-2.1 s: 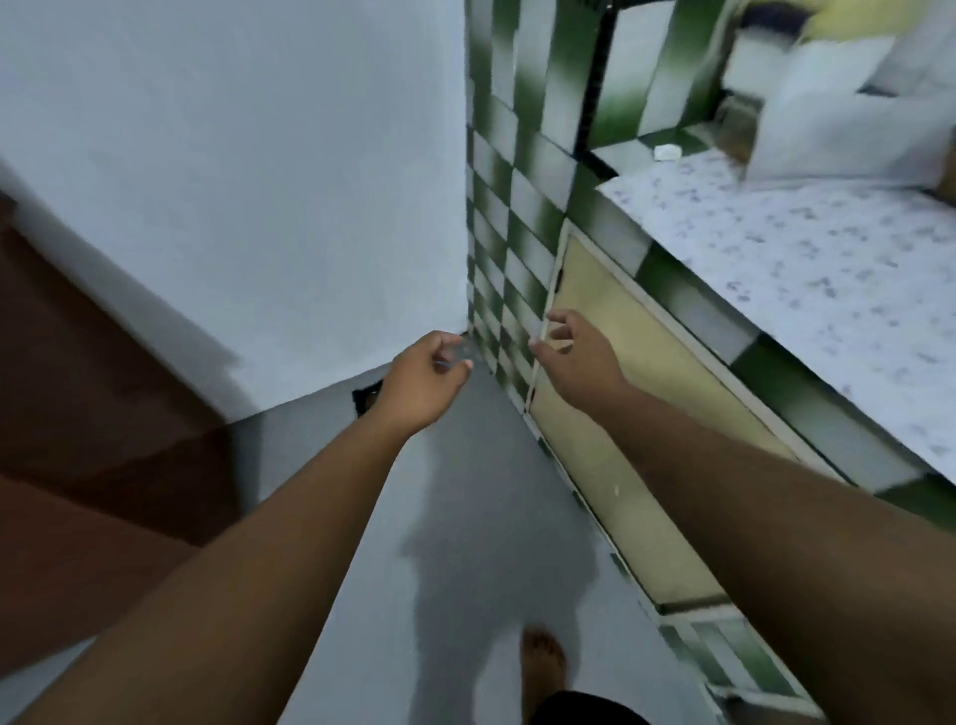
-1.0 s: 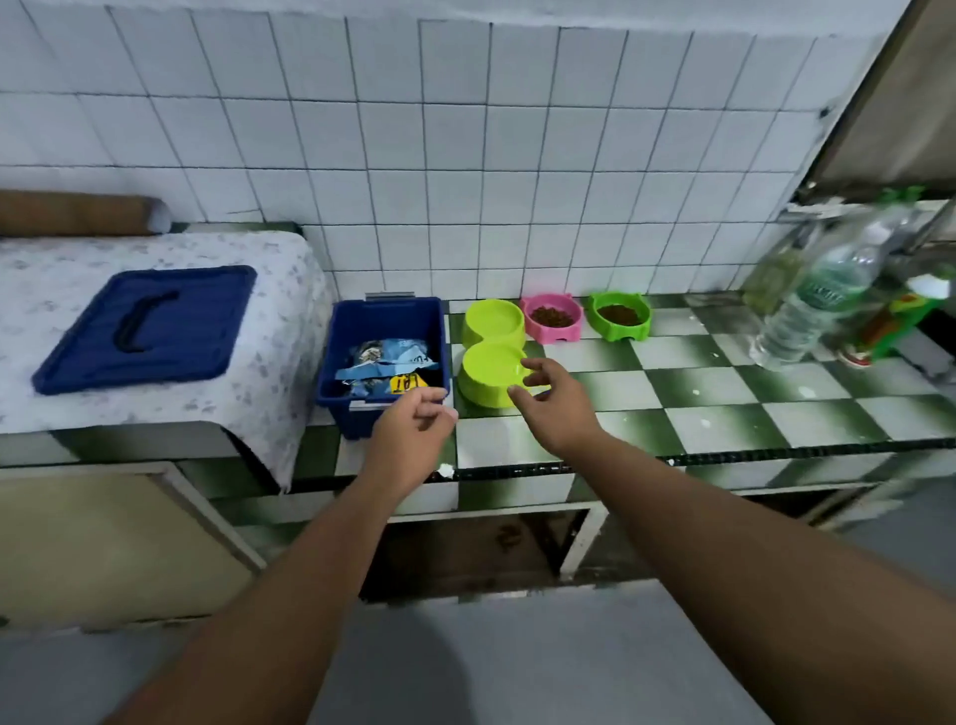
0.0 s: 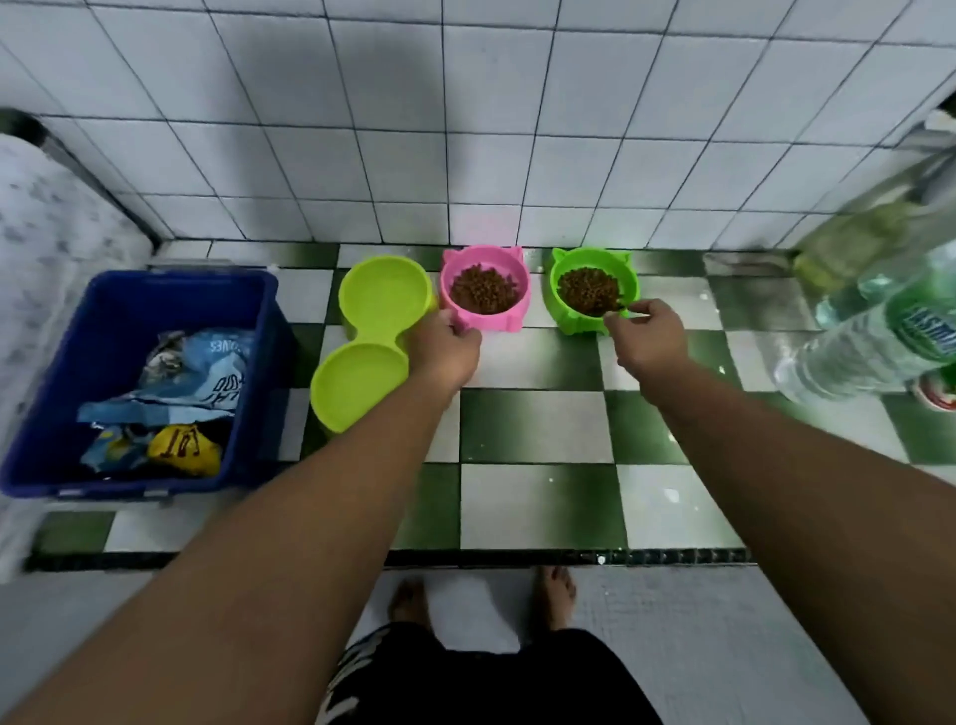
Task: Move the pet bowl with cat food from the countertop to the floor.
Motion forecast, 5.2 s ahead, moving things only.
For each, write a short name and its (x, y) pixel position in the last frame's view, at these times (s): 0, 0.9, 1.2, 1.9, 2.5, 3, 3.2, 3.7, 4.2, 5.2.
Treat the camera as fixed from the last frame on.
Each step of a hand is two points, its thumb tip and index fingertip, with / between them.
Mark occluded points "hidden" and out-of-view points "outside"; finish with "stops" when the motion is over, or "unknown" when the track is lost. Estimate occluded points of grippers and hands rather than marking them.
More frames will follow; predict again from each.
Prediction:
pink cat-ear pet bowl: (484, 288) (490, 291) (495, 293) (498, 296) (498, 305) (263, 442) outside outside outside outside
green cat-ear pet bowl: (590, 290) (590, 291) (588, 293) (598, 293) (624, 292) (418, 394) (156, 523) outside outside outside
left hand: (473, 328)/(473, 327) (484, 309)/(465, 312) (490, 310)/(456, 310) (475, 308)/(458, 284) (471, 326)/(448, 291) (186, 519)/(155, 466) outside outside outside outside
right hand: (603, 309)/(622, 311) (621, 303)/(638, 295) (622, 304)/(637, 293) (629, 310)/(629, 281) (664, 316)/(661, 274) (482, 411)/(461, 351) (231, 532)/(226, 438) outside outside outside

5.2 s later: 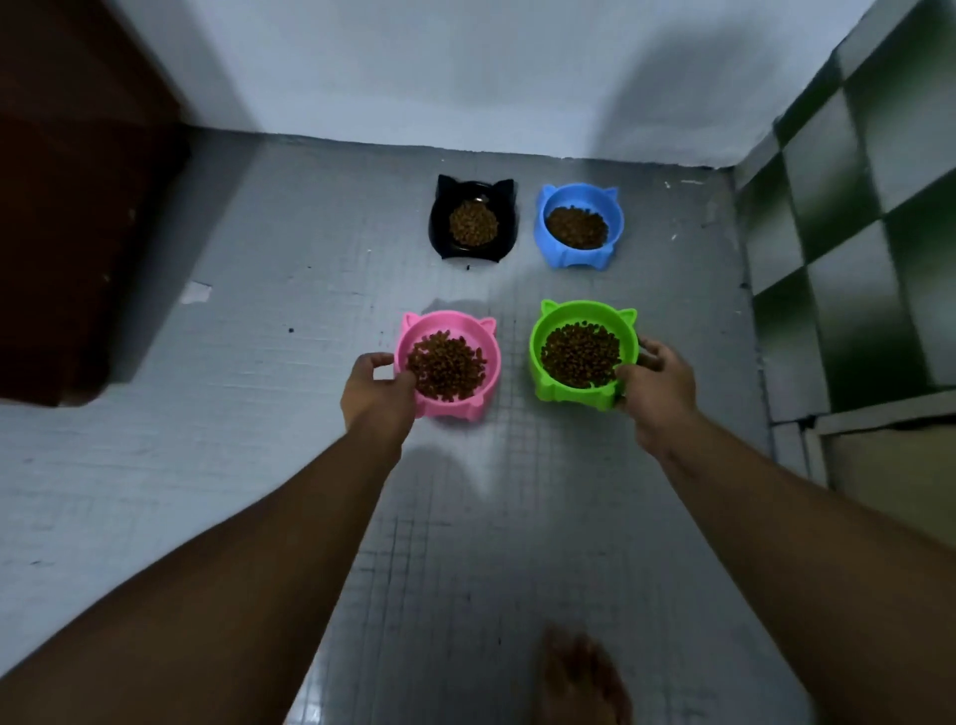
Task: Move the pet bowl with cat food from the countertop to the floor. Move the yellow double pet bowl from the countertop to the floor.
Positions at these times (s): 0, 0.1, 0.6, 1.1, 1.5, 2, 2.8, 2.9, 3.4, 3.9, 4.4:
pink cat-ear pet bowl: (447, 365) (450, 349) (455, 334) stops
green cat-ear pet bowl: (583, 353) (580, 347) (574, 341) (569, 337) stops
left hand: (414, 370)/(396, 357) (420, 355)/(406, 343) (426, 345)/(408, 336) (424, 336)/(401, 326) (380, 238)/(347, 208) unknown
right hand: (613, 372)/(624, 342) (608, 364)/(620, 335) (606, 353)/(616, 334) (608, 333)/(629, 325) (656, 200)/(677, 167) unknown

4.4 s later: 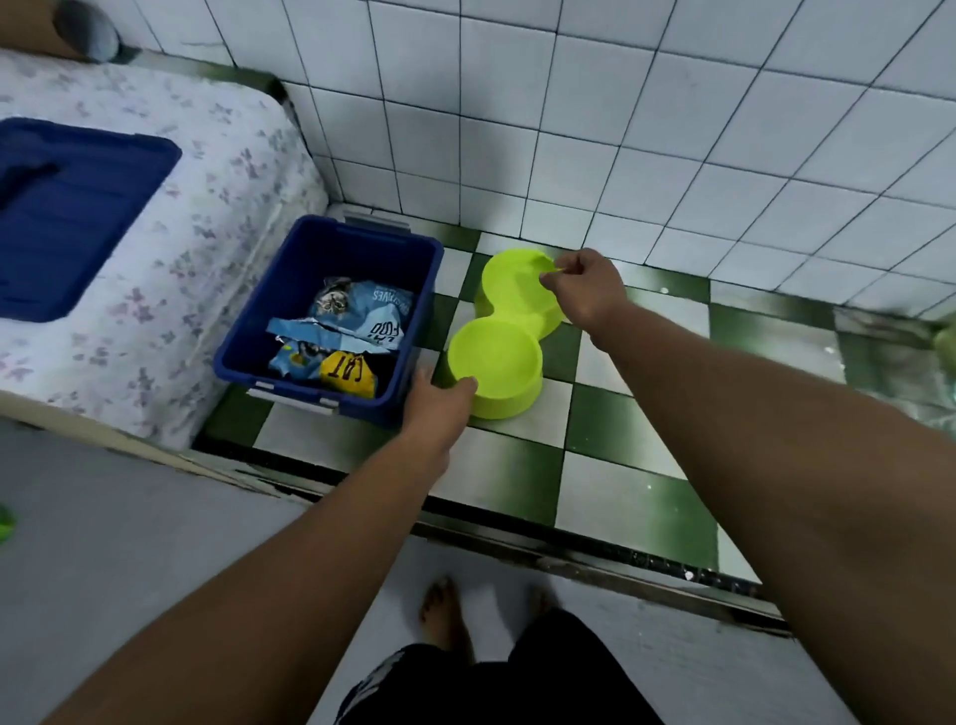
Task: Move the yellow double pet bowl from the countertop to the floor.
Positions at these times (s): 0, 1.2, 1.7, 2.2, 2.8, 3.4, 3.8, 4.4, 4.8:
yellow double pet bowl: (508, 332) (507, 347) (493, 419) (333, 658) outside outside outside outside outside
left hand: (475, 372)/(425, 362) (432, 386)/(428, 379) (396, 474)/(402, 456) outside outside outside outside outside outside
right hand: (540, 276)/(551, 268) (566, 266)/(563, 282) (565, 338)/(546, 334) (429, 510)/(407, 495) outside outside outside outside outside

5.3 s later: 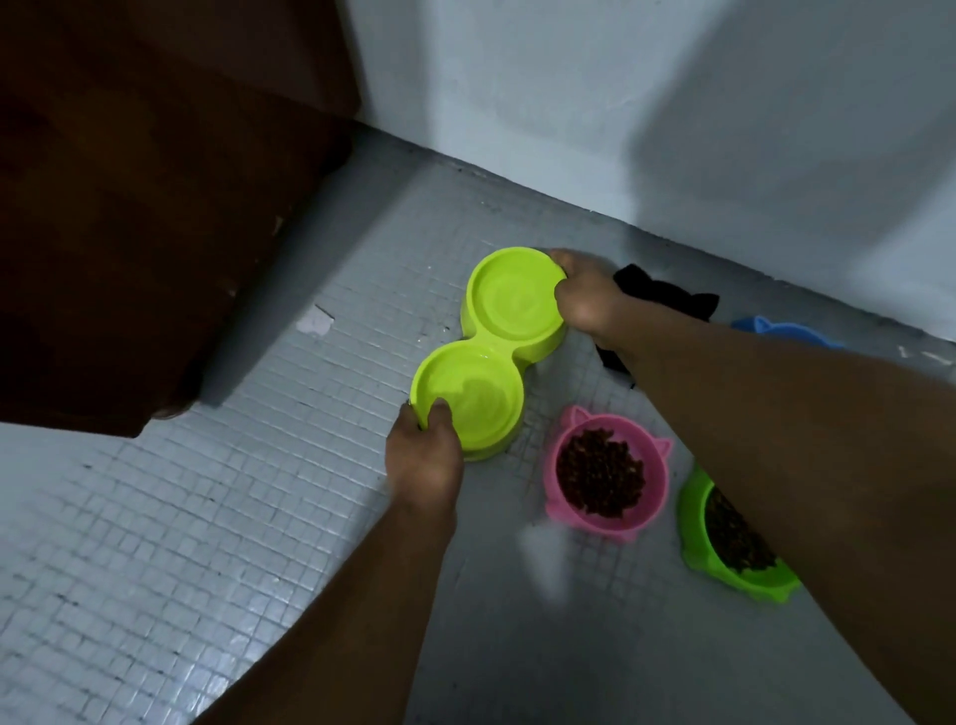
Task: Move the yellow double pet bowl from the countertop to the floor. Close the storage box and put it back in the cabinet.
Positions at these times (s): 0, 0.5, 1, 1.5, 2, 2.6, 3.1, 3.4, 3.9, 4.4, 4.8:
yellow double pet bowl: (491, 350) (477, 295) stops
left hand: (437, 395)/(428, 410) (443, 417)/(394, 393) unknown
right hand: (562, 298)/(535, 270) (570, 302)/(595, 270) unknown

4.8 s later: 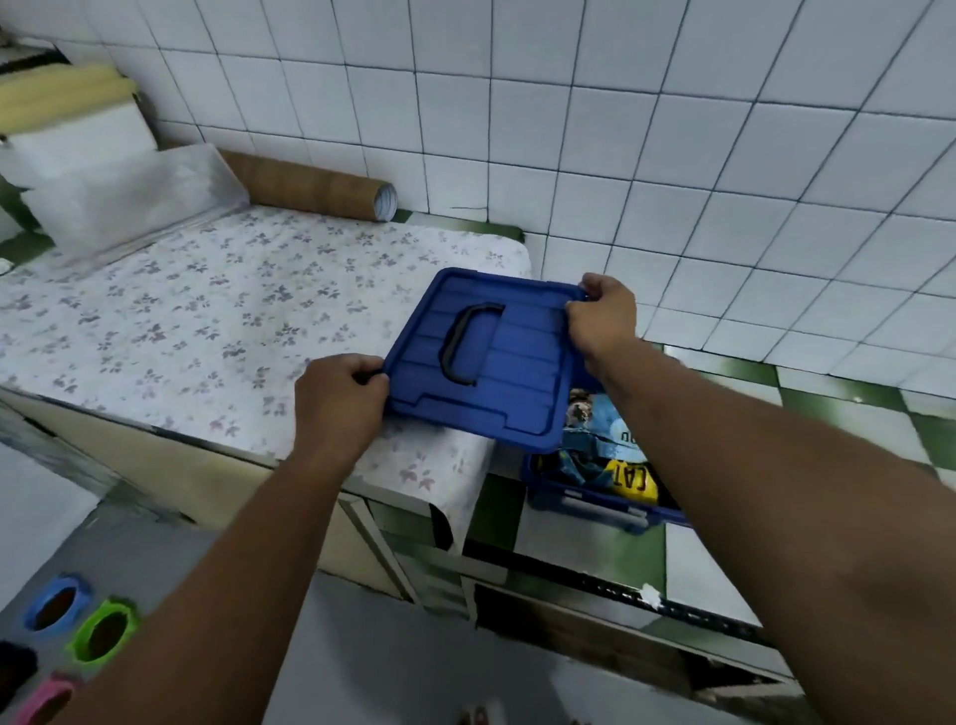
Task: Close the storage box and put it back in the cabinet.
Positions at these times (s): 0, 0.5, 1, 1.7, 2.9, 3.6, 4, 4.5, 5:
blue box lid with handle: (484, 356) (611, 397) (610, 418) (606, 422) (605, 424) (604, 423) (606, 421) (600, 431) (630, 469)
blue storage box: (600, 460) (600, 460) (600, 460) (600, 460) (600, 460) (600, 460) (600, 460) (621, 456) (653, 517)
left hand: (376, 373)/(377, 357) (528, 416)/(522, 391) (537, 430)/(529, 409) (537, 441)/(530, 439) (556, 526)/(549, 466) (561, 503)/(550, 458) (582, 496)/(556, 455) (544, 484)/(502, 459) (558, 464)/(529, 428)
right hand: (575, 312)/(588, 282) (699, 351)/(699, 318) (689, 378)/(680, 354) (674, 379)/(672, 370) (614, 348)/(622, 348) (619, 348)/(621, 349) (623, 351)/(621, 347) (659, 375)/(663, 374) (725, 490)/(732, 446)

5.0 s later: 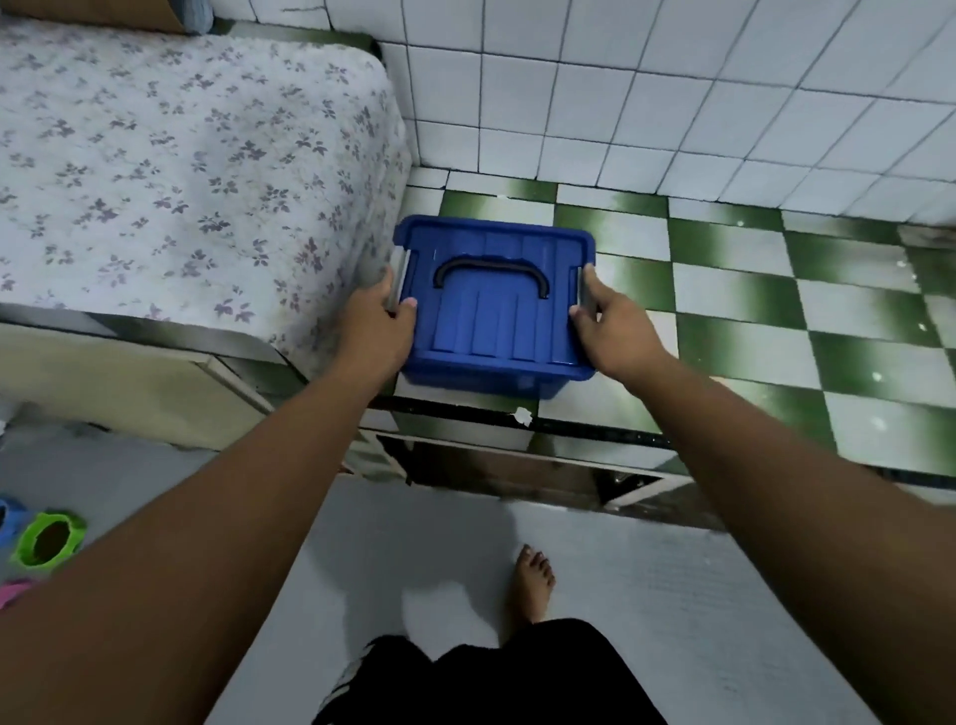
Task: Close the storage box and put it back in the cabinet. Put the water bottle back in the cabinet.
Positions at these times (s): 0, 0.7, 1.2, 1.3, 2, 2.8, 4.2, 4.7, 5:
blue box lid with handle: (491, 297) (479, 566) (497, 534) (499, 512) (493, 447) (484, 450) (601, 568) hidden hidden
blue storage box: (491, 329) (481, 567) (496, 539) (499, 518) (492, 458) (484, 463) (598, 582) hidden hidden
left hand: (410, 296)/(384, 266) (419, 567)/(380, 481) (474, 557)/(438, 499) (483, 538)/(451, 482) (485, 468)/(463, 424) (486, 458)/(465, 421) (728, 510)/(689, 444) outside/(947, 384) outside
right hand: (577, 304)/(589, 263) (582, 594)/(607, 531) (557, 551)/(558, 513) (553, 521)/(554, 488) (503, 477)/(528, 433) (496, 453)/(526, 424) (763, 496)/(797, 450) outside outside

